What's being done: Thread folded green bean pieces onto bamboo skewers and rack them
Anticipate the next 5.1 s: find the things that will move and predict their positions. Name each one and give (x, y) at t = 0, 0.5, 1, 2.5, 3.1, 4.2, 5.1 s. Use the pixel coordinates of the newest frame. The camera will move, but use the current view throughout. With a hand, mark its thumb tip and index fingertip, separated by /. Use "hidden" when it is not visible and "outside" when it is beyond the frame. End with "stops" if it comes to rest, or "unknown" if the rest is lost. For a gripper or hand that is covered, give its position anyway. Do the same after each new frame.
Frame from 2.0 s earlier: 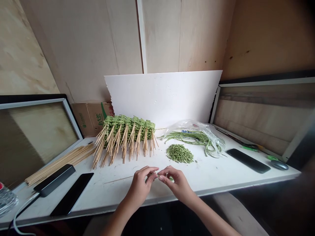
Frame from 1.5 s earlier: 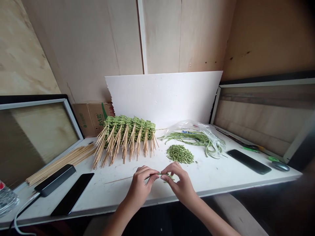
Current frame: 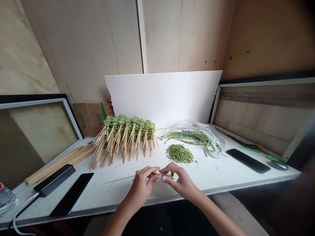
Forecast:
bamboo skewer with green bean pieces: (133, 176) (131, 177) (134, 176) (132, 177) (134, 176) (131, 177) (137, 169)
green bean piece: (160, 173) (160, 176) (163, 186) hidden hidden hidden hidden
green bean piece: hidden hidden hidden (161, 171) (164, 186) (157, 179) hidden
left hand: (157, 175)/(161, 169) (156, 175)/(159, 175) (159, 182)/(163, 192) (157, 172)/(159, 172) (164, 181)/(165, 192) (158, 170)/(159, 171) (126, 172)/(126, 175)
right hand: (163, 176)/(161, 174) (162, 175)/(161, 175) (163, 182)/(163, 186) (165, 171)/(164, 169) (163, 180)/(165, 187) (158, 182)/(156, 173) (172, 160)/(168, 163)

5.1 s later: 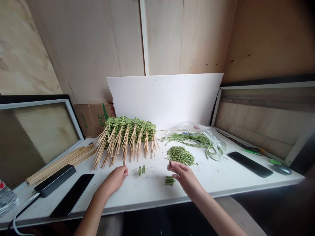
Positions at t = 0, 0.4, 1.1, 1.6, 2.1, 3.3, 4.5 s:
bamboo skewer with green bean pieces: (138, 170) (151, 163) (156, 165) (156, 165) (156, 165) (157, 165) (165, 169)
green bean piece: (169, 163) (175, 159) (172, 159) (172, 159) (171, 159) (172, 159) (178, 158)
left hand: (127, 174)/(127, 177) (140, 166)/(140, 170) (145, 170)/(145, 173) (145, 169)/(145, 173) (146, 169)/(146, 174) (146, 170)/(146, 174) (154, 174)/(155, 177)
right hand: (173, 162)/(169, 164) (180, 157)/(176, 156) (180, 157)/(176, 158) (180, 157)/(177, 157) (181, 157)/(177, 157) (180, 158)/(177, 159) (185, 156)/(181, 157)

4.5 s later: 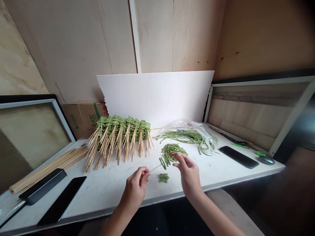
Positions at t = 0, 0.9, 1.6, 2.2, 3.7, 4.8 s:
bamboo skewer with green bean pieces: (158, 167) (160, 167) (161, 169) (155, 162) (152, 160) (156, 164)
left hand: (147, 173)/(149, 175) (151, 176)/(152, 177) (152, 176)/(153, 179) (146, 171)/(147, 173) (143, 168)/(143, 169) (144, 171)/(145, 172)
right hand: (177, 153)/(173, 154) (174, 158)/(170, 157) (171, 158)/(170, 157) (173, 153)/(167, 157) (177, 153)/(174, 154) (177, 153)/(176, 152)

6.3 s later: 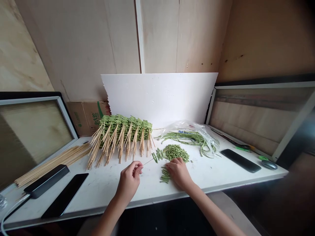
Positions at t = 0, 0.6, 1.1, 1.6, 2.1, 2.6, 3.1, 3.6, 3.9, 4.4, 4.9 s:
bamboo skewer with green bean pieces: (152, 159) (152, 159) (154, 161) (154, 163) (154, 163) (156, 165) (151, 159) (153, 159) (153, 159) (154, 161) (155, 162)
green bean piece: (164, 167) (171, 153) (169, 154) (169, 156) (170, 156) (167, 159) hidden hidden hidden hidden hidden
green bean piece: hidden hidden hidden hidden hidden hidden (165, 170) (170, 160) (172, 154) stops
right hand: (167, 166)/(165, 166) (173, 151)/(171, 150) (175, 151)/(171, 152) (174, 152)/(171, 154) (172, 154)/(169, 156) (168, 157)/(167, 160) (166, 167)/(166, 171) (169, 159)/(169, 160) (177, 151)/(172, 152) stops

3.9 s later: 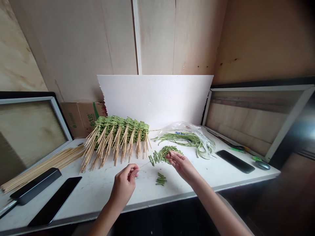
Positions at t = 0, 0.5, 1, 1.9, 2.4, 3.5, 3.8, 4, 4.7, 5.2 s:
bamboo skewer with green bean pieces: (149, 161) (150, 163) (151, 164) (152, 166) (154, 167) (150, 161) (150, 161) (152, 163) stops
green bean piece: hidden hidden hidden hidden hidden (164, 162) (169, 156) stops
left hand: (136, 169)/(138, 171) (137, 170)/(139, 172) (138, 171)/(140, 173) (139, 173)/(141, 176) (139, 174)/(142, 177) (137, 169)/(138, 171) (138, 170)/(139, 172) (139, 171)/(140, 173) stops
right hand: (173, 153)/(169, 153) (172, 152)/(169, 154) (171, 153)/(168, 154) (169, 156)/(166, 156) (167, 158)/(165, 158) (165, 163)/(162, 162) (170, 155)/(167, 156) stops

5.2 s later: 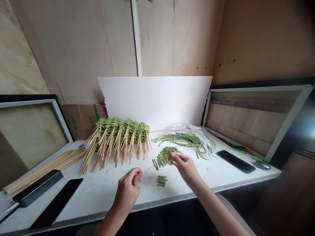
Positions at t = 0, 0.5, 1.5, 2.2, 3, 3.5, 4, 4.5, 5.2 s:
green bean piece: hidden hidden (162, 166) (170, 156) (170, 156) (168, 157) (167, 159) hidden hidden
green bean piece: hidden hidden (162, 178) (162, 178) (162, 178) (162, 178) (162, 178) (163, 176) (171, 156)
left hand: (139, 173)/(142, 175) (139, 174)/(143, 176) (137, 170)/(139, 172) (139, 172)/(141, 174) (137, 172)/(141, 174) (137, 173)/(141, 175) (138, 173)/(142, 175) (135, 169)/(137, 171) (138, 171)/(140, 173)
right hand: (172, 154)/(169, 155) (168, 158)/(166, 158) (164, 167)/(163, 166) (174, 153)/(171, 154) (171, 155)/(170, 156) (170, 156)/(168, 157) (168, 157)/(166, 158) (163, 177)/(161, 177) (173, 154)/(170, 154)

